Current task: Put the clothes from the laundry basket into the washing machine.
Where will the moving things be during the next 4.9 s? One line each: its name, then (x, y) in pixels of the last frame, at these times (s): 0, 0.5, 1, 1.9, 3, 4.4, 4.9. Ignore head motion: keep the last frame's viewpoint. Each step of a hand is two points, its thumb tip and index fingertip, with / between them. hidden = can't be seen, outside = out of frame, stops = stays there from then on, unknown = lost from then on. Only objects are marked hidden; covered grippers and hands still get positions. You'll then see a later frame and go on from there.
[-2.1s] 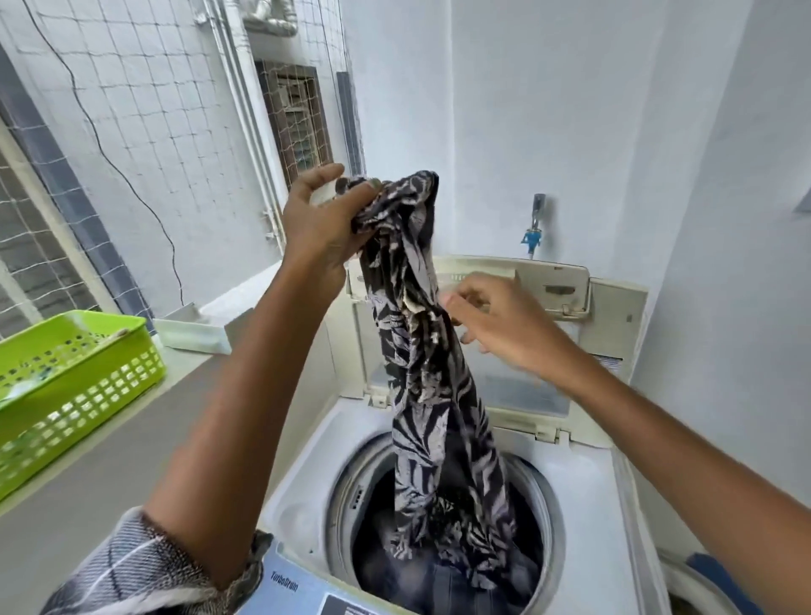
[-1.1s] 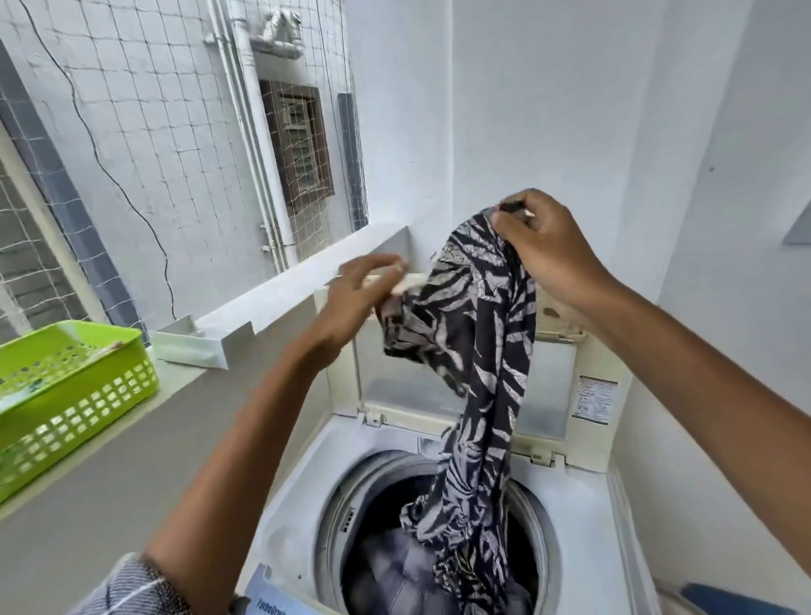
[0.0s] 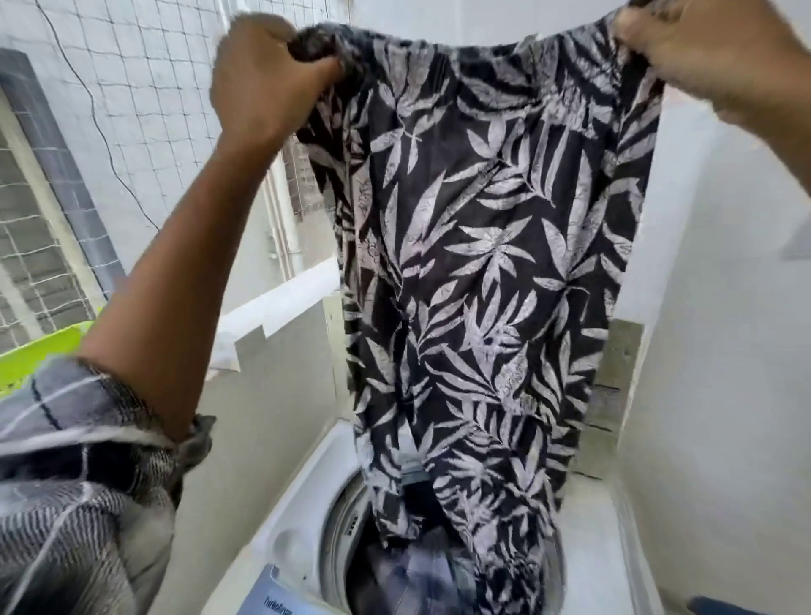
olive-brown patterned shirt: hidden hidden hidden outside outside outside (716, 517)

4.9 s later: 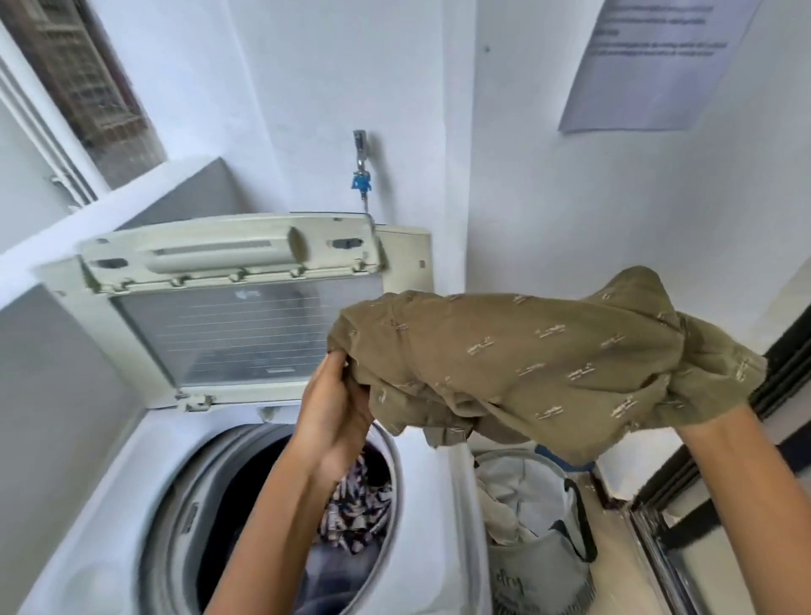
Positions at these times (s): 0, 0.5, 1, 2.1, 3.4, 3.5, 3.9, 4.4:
olive-brown patterned shirt: (489, 416) (219, 437) (99, 487) (251, 534) (183, 427) (194, 445) (289, 551) (325, 543)

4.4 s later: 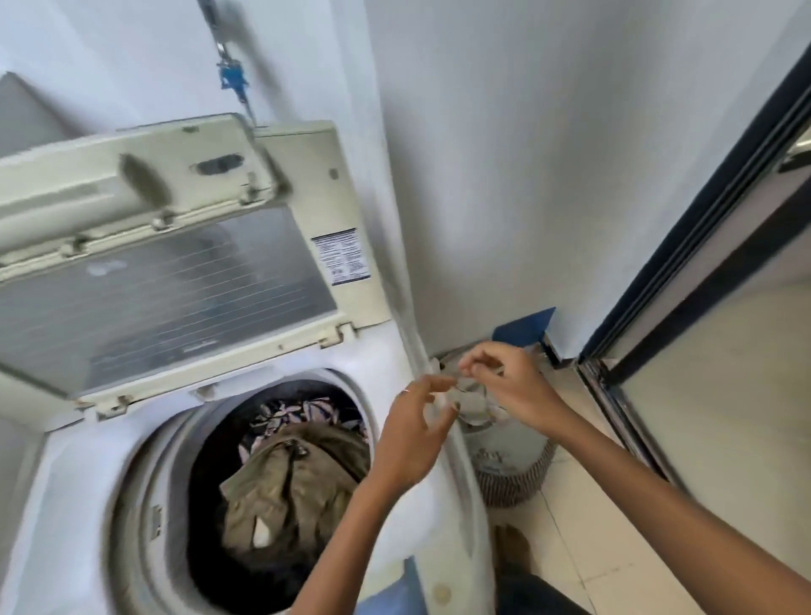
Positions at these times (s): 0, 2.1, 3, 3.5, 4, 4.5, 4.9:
white shirt with small print: (474, 406) (534, 313) (220, 468) outside (253, 582) (257, 565) (118, 486)
left hand: (456, 404)/(458, 383) (509, 355)/(496, 342) outside/(166, 540) (121, 506)/(91, 449) (203, 566)/(208, 547) (192, 591)/(199, 566) (170, 513)/(183, 516)
right hand: (473, 368)/(459, 370) (601, 230)/(557, 240) (222, 402)/(181, 387) outside (257, 506)/(254, 520) (253, 525)/(262, 531) (42, 411)/(30, 420)

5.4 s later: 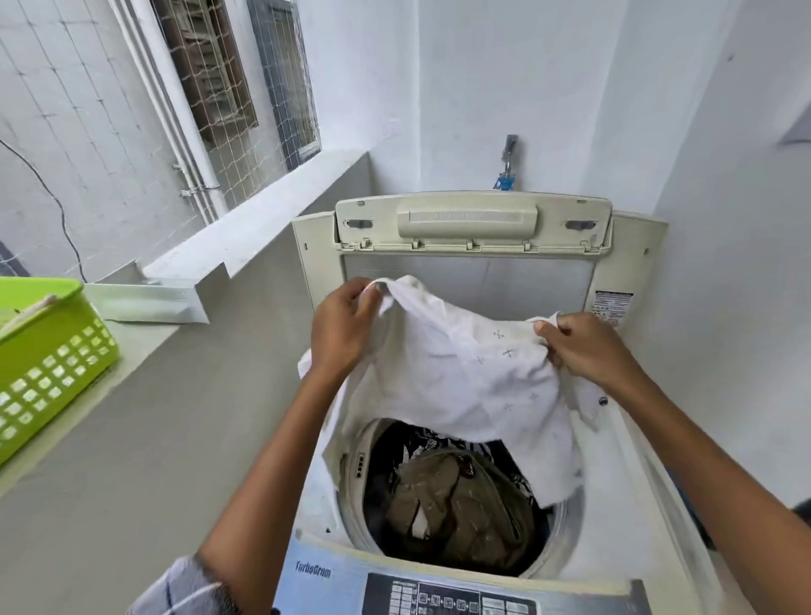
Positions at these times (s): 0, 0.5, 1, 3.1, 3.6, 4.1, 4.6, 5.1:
white shirt with small print: (463, 374) (438, 385) (451, 453) stops
dark grey T-shirt with white lettering: hidden hidden hidden (618, 562) (750, 434) (804, 326) (591, 334) (516, 414)
left hand: (375, 284)/(385, 298) (384, 336)/(384, 337) (468, 467)/(464, 456) (671, 589)/outside unknown
right hand: (537, 323)/(561, 355) (525, 369)/(528, 381) (576, 449)/(569, 457) (634, 581)/(639, 589) (771, 433)/(737, 436) outside (654, 212)/(619, 212) (514, 261)/(495, 233)

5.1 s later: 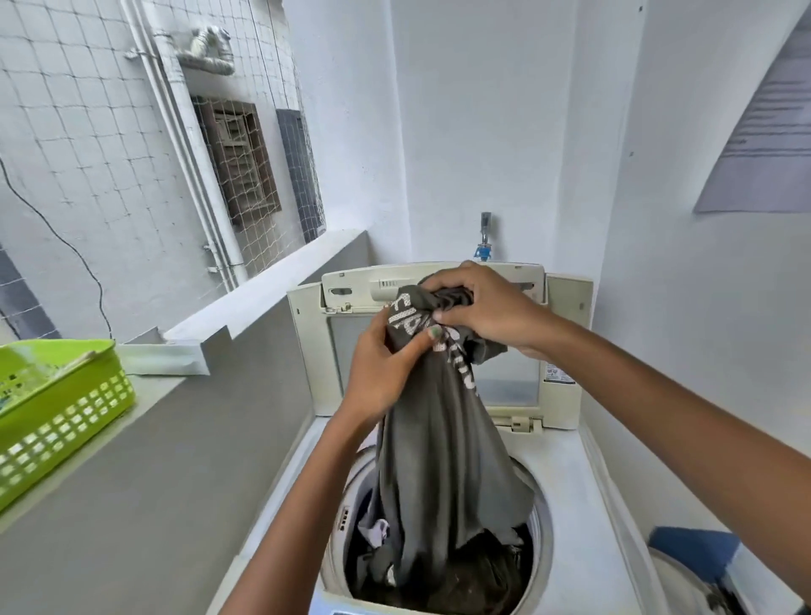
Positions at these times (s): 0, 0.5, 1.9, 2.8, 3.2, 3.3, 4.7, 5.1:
dark grey T-shirt with white lettering: (437, 437) (399, 407) (477, 327) (426, 375) (424, 434) (432, 492) (435, 575) (435, 575)
left hand: (435, 327)/(422, 302) (352, 324)/(365, 316) (451, 469)/(458, 452) (294, 198)/(314, 187) (385, 280)/(388, 271) (407, 349)/(408, 348) outside outside
right hand: (431, 316)/(412, 295) (503, 308)/(504, 314) (512, 102)/(489, 82) (525, 283)/(492, 239) (469, 378)/(442, 352) (466, 434)/(441, 413) (760, 602)/(752, 602) (683, 609)/(674, 611)

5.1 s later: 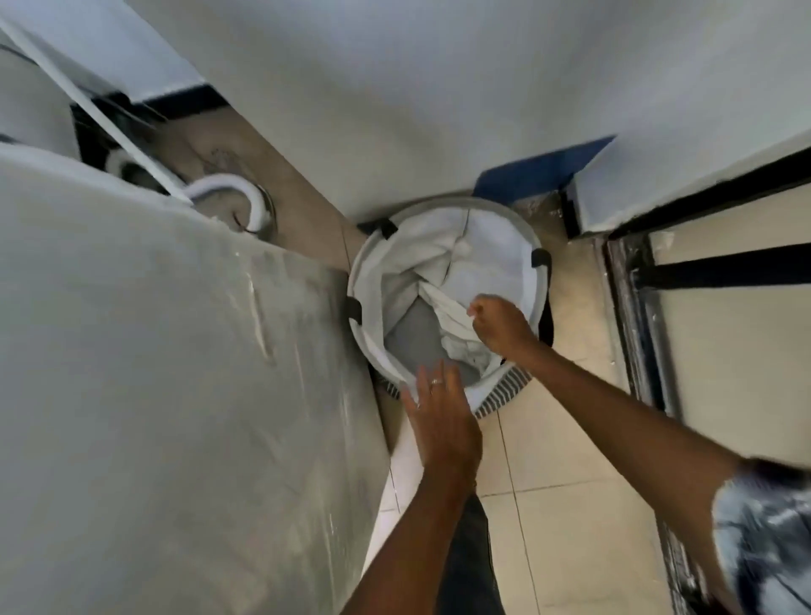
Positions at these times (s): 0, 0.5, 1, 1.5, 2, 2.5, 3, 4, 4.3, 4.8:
white T-shirt with dark logo: (456, 323) (447, 325) (439, 327) hidden hidden hidden hidden hidden hidden hidden
left hand: (468, 407)/(452, 359) (451, 439)/(448, 437) (469, 397)/(453, 373) (658, 609)/(322, 417) unknown
right hand: (483, 317)/(474, 314) (462, 342)/(466, 347) (471, 347)/(491, 343) unknown

